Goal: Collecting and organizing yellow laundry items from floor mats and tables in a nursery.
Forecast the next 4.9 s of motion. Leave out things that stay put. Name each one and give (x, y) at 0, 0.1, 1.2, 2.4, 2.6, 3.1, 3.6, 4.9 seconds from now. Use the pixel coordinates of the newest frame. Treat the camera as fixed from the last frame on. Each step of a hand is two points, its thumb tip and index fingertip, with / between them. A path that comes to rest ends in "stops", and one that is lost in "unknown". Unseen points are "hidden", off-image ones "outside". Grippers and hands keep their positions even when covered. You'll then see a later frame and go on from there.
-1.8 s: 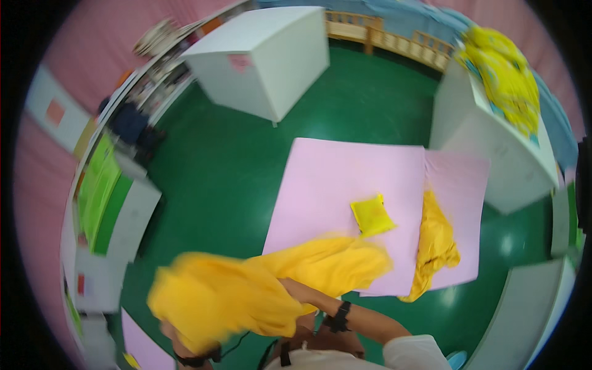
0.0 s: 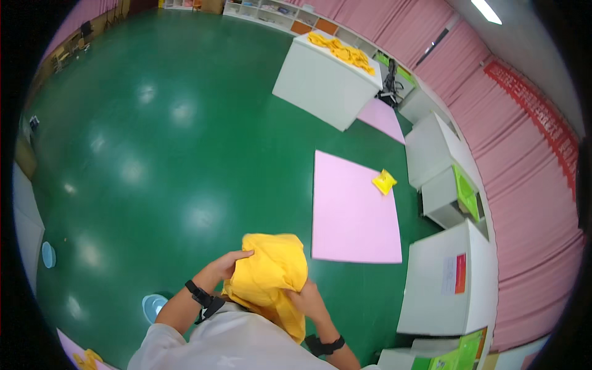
yellow sheet: (269, 273) (281, 248) (339, 76) (348, 48) (346, 51) (342, 52) hidden hidden
left hand: (253, 253)/(262, 256) (263, 230)/(272, 236) (326, 88)/(324, 90) (314, 75)/(310, 73) (309, 84)/(305, 84) (327, 100)/(326, 104) (335, 122)/(337, 124) (248, 176)/(248, 178)
right hand: (282, 295)/(285, 275) (293, 272)/(294, 258) (337, 97)/(339, 92) (347, 60)/(352, 55) (341, 69)/(344, 64) (333, 66)/(330, 66) (302, 83)/(299, 83) (197, 127)/(197, 128)

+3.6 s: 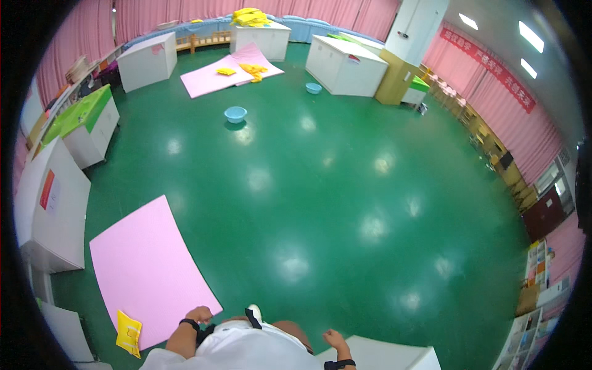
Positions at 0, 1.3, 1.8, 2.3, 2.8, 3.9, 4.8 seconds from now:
yellow sheet: (253, 70) (253, 70) (253, 70) (253, 70) (253, 70) (253, 70) (287, 48)
left hand: (210, 316)/(207, 319) (234, 161)/(234, 164) (247, 114)/(246, 117) (251, 90)/(250, 93) (258, 67)/(258, 68) (261, 67)/(262, 68) (294, 61)/(294, 61)
right hand: (323, 332)/(327, 332) (308, 163)/(310, 167) (311, 139)/(313, 143) (302, 87)/(303, 90) (303, 87)/(303, 89) (268, 63)/(264, 63) (292, 42)/(293, 42)

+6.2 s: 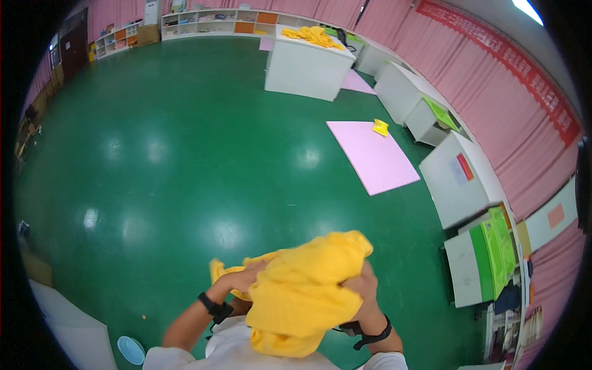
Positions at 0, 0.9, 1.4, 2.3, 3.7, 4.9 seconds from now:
yellow sheet: (301, 289) (291, 87) (306, 65) (309, 48) (298, 42) hidden
left hand: (267, 293)/(279, 263) (299, 87)/(299, 85) (289, 68)/(287, 60) (305, 43)/(305, 42) (302, 45)/(297, 42) (276, 78)/(278, 80)
right hand: (319, 302)/(332, 279) (295, 96)/(296, 91) (324, 62)/(323, 65) (313, 50)/(312, 53) (308, 48)/(309, 46) (251, 36)/(253, 38)

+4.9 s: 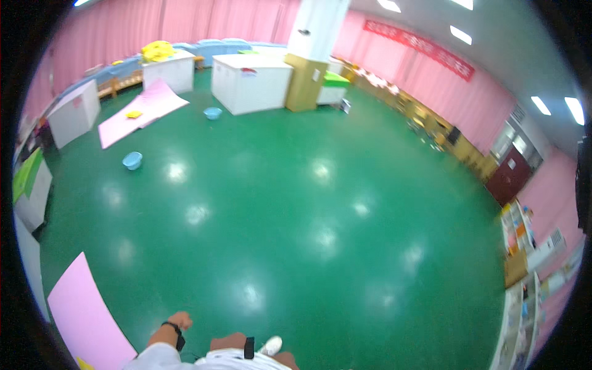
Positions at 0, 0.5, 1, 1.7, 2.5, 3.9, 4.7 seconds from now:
left hand: (189, 321)/(188, 323) (200, 307)/(199, 312) (187, 228)/(186, 232) (188, 186)/(188, 189) (175, 121)/(175, 126) (180, 87)/(180, 88) (187, 73)/(186, 74)
right hand: outside (308, 276)/(314, 278) (271, 209)/(277, 214) (255, 152)/(258, 155) (229, 127)/(231, 130) (211, 76)/(212, 77) (206, 61)/(206, 62)

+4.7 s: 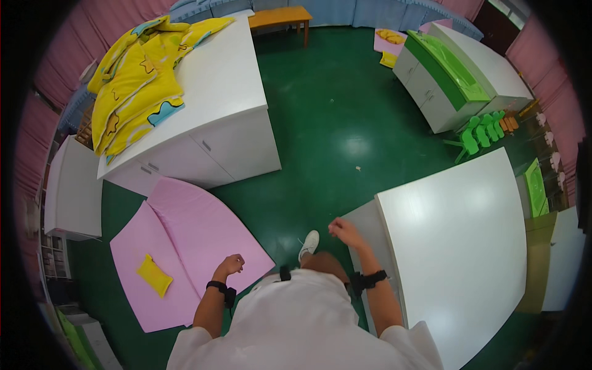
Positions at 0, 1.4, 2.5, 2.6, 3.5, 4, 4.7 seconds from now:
left hand: (242, 262)/(242, 263) (317, 91)/(317, 94) (348, 23)/(348, 24) (349, 22)/(349, 23) (373, 13)/(370, 13) (383, 38)/(386, 37) unknown
right hand: (330, 224)/(330, 226) (412, 102)/(411, 105) (395, 50)/(395, 52) (395, 46)/(395, 48) (389, 34)/(390, 37) (382, 49)/(391, 54) (380, 51)/(388, 56)

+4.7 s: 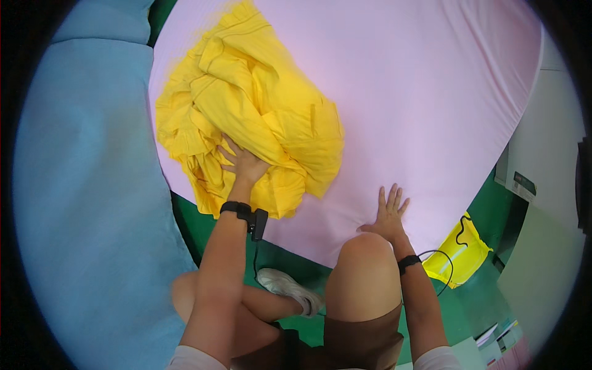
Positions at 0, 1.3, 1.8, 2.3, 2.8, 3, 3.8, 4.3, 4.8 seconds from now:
yellow sheet: hidden (186, 333) outside outside outside (470, 368) outside hidden outside
right hand: (354, 227)/(376, 184) outside/(397, 369) outside outside outside outside outside outside (507, 367)/(509, 365)

